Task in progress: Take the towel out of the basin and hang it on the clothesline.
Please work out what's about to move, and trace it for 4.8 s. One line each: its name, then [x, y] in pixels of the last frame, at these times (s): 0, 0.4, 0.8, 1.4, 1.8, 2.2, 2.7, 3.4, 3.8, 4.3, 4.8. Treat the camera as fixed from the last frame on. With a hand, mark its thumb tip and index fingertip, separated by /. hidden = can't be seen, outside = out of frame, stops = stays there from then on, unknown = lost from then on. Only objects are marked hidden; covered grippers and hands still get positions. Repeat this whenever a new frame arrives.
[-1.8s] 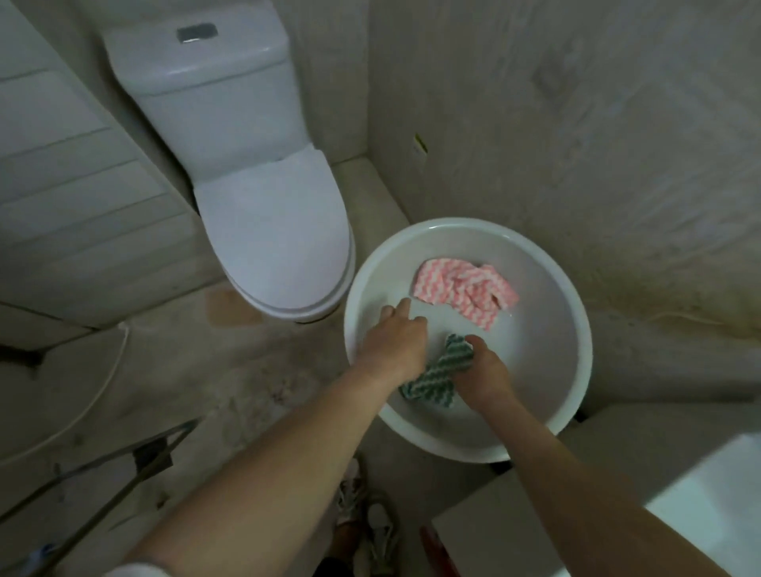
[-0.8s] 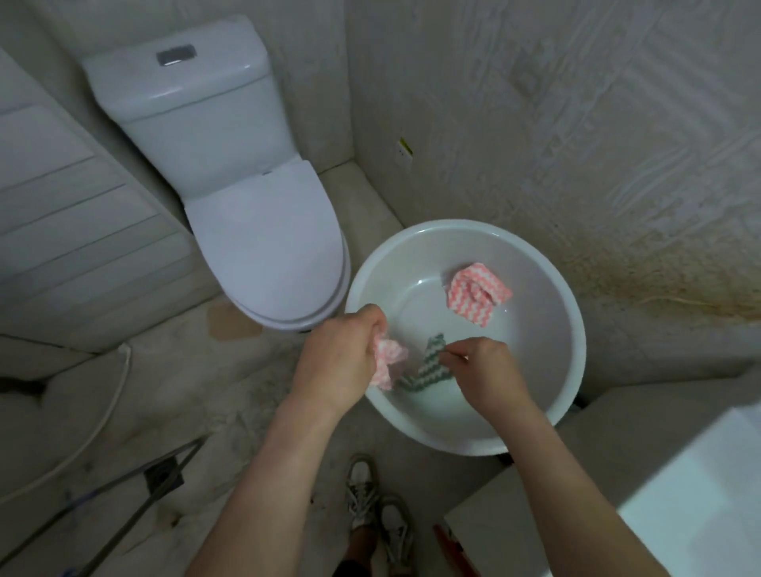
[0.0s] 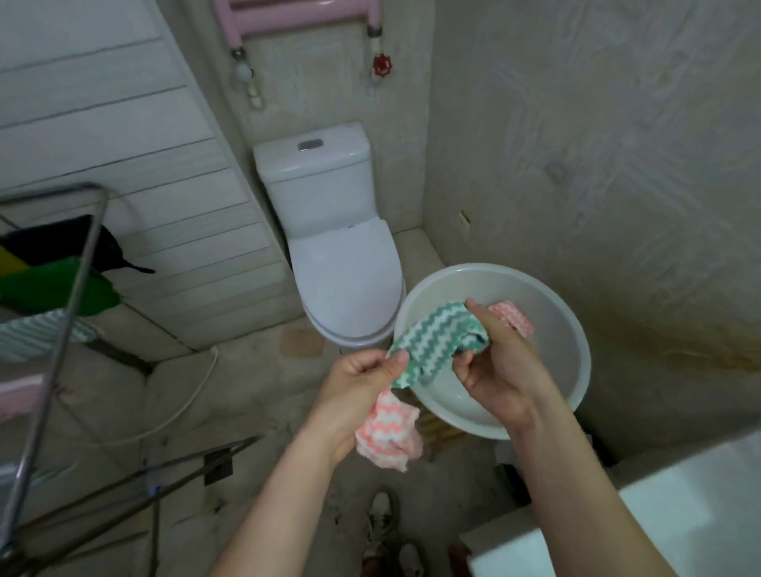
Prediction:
green and white zigzag towel: [436, 340] [350, 389] outside outside hidden hidden hidden hidden hidden hidden hidden
pink and white zigzag towel: [389, 431] [297, 477] outside outside hidden hidden hidden hidden hidden hidden hidden
left hand: [409, 355]/[414, 366] [332, 380]/[332, 390] [118, 490]/[193, 499] outside outside unknown
right hand: [458, 302]/[447, 309] [388, 358]/[376, 345] [153, 527]/[141, 521] outside unknown

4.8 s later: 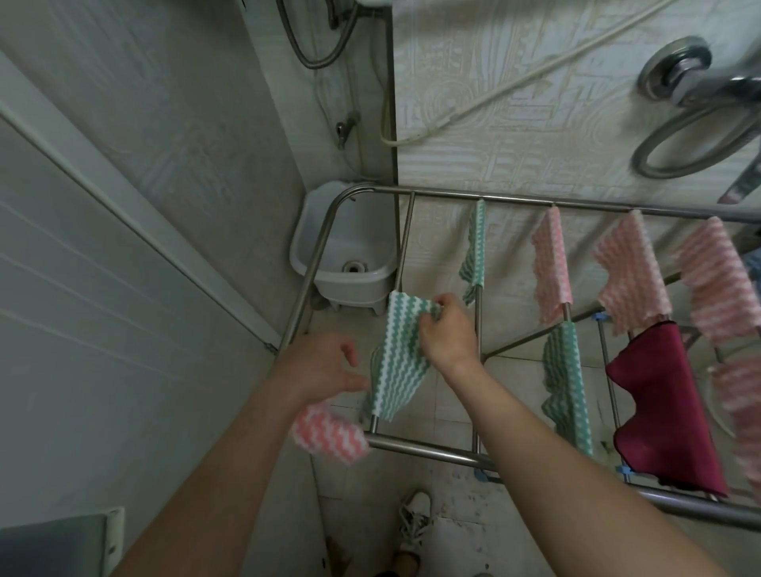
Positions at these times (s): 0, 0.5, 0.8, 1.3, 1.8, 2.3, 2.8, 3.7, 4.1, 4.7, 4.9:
green and white zigzag towel: [401, 351] [388, 355] [383, 355] [394, 354] [409, 352] stops
pink and white zigzag towel: [329, 433] [338, 441] [327, 435] [337, 395] [461, 387] [484, 426] [480, 366] [483, 381] [481, 414] [529, 399] [529, 399]
left hand: [373, 381]/[356, 369] [391, 395]/[367, 401] [388, 378]/[367, 386] [353, 322]/[349, 269] [385, 347]/[396, 334] [441, 363]/[438, 334] [447, 374]/[448, 313] [487, 382]/[483, 321] [480, 377]/[484, 311] [606, 380]/[593, 392] [760, 449]/outside
right hand: [426, 311]/[431, 302] [398, 307]/[398, 320] [397, 308]/[400, 309] [356, 346]/[341, 337] [504, 305]/[517, 300] [514, 369]/[511, 366] [524, 323]/[531, 318] [504, 379]/[515, 352] [562, 406]/[573, 345] [678, 441]/[669, 432] outside

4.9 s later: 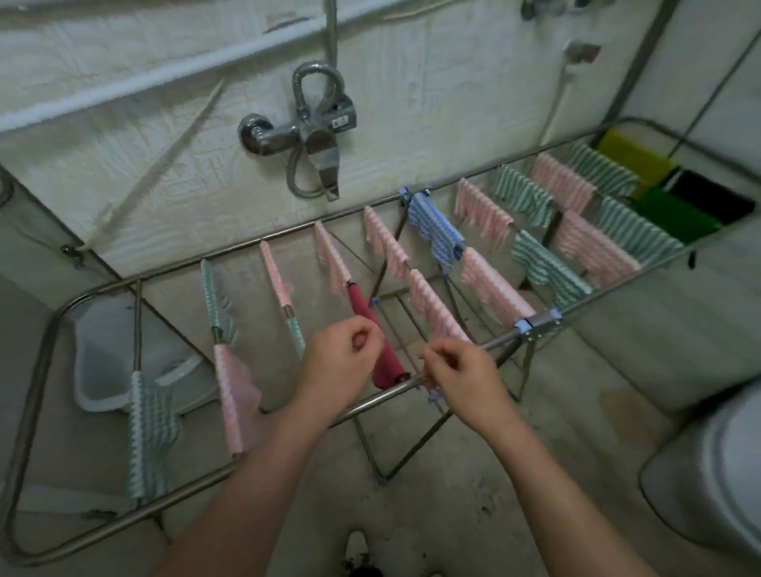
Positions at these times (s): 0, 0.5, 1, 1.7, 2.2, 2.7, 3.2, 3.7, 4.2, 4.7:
pink and white zigzag towel: hidden outside outside outside outside outside outside outside outside [624, 352]
left hand: [376, 331]/[380, 346] [630, 367]/[647, 370] outside outside outside outside outside outside [758, 312]/outside [666, 276]/[630, 293]
right hand: [423, 352]/[419, 371] [671, 390]/[659, 396] outside outside outside outside outside outside outside [627, 305]/[602, 271]

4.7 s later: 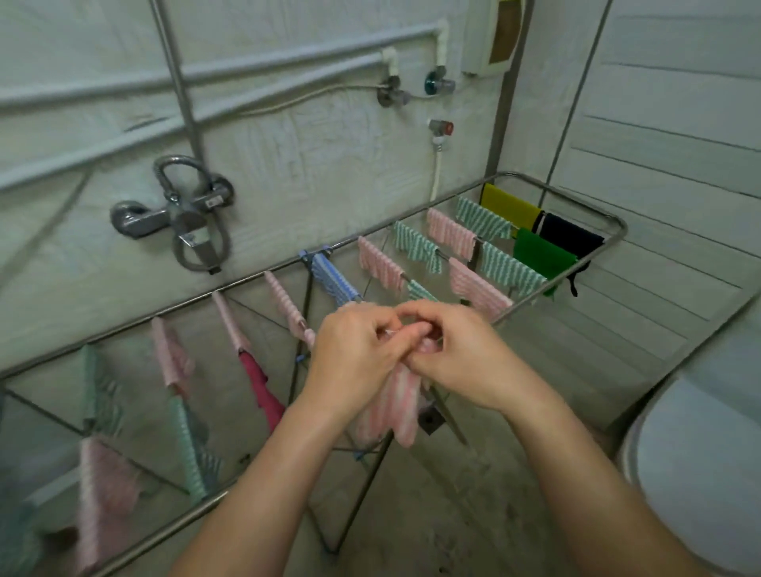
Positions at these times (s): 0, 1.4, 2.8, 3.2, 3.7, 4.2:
pink and white zigzag towel: [394, 399] outside outside stops
left hand: [426, 323]/[402, 341] outside outside outside outside outside
right hand: [405, 352]/[381, 325] outside [71, 388]/[84, 389] [53, 388]/[70, 360] [53, 487]/[80, 461] [62, 466]/[83, 468]

